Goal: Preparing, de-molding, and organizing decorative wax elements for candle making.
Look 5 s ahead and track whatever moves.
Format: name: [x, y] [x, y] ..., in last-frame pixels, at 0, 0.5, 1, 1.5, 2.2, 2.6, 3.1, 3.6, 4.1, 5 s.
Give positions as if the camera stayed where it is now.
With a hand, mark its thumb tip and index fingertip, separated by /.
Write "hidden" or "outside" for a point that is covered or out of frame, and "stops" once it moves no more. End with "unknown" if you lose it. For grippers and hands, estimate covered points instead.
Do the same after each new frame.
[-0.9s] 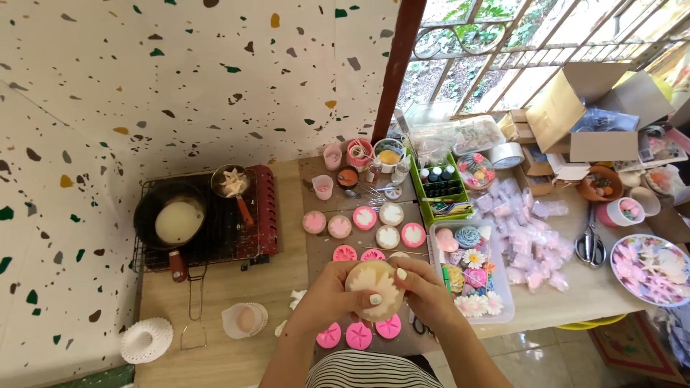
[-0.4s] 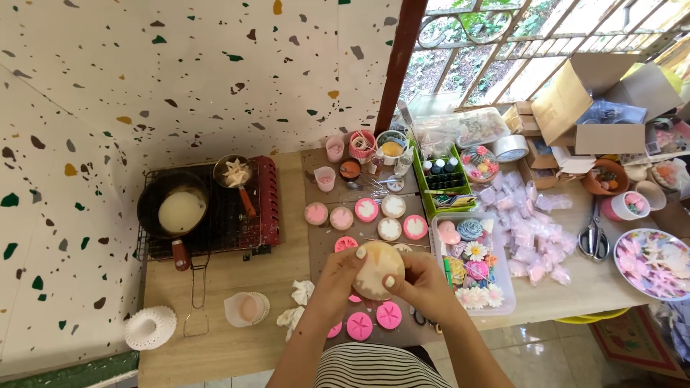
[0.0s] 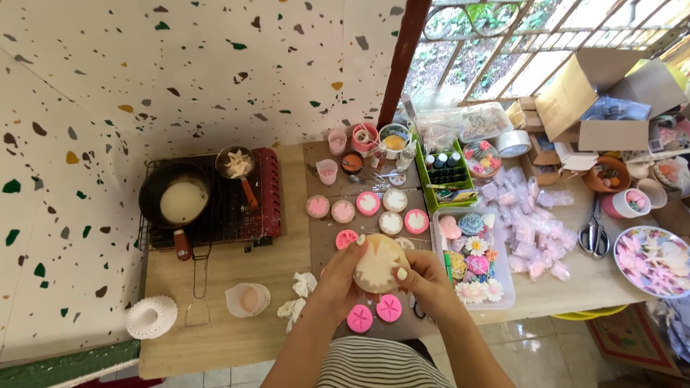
translucent beige silicone flower mold with wax: [379, 263] [376, 250] [379, 265] [382, 252] [389, 270] [395, 256] [395, 270] [402, 256] [393, 270] [390, 256]
left hand: [358, 240]/[383, 251] [347, 240]/[367, 238] [364, 246]/[379, 256] [367, 242]/[377, 251] [381, 255]/[397, 264] [390, 246]/[398, 255] [388, 247]/[400, 258] [384, 244]/[395, 250] [387, 249]/[398, 259] [374, 241]/[391, 246]
right hand: [400, 270]/[387, 271] [384, 268]/[391, 271] [396, 271]/[382, 270] [392, 267]/[386, 266] [408, 287]/[397, 285] [395, 280]/[399, 272] [400, 300]/[398, 289] [394, 282]/[398, 276] [395, 303]/[395, 294] [400, 277]/[397, 260]

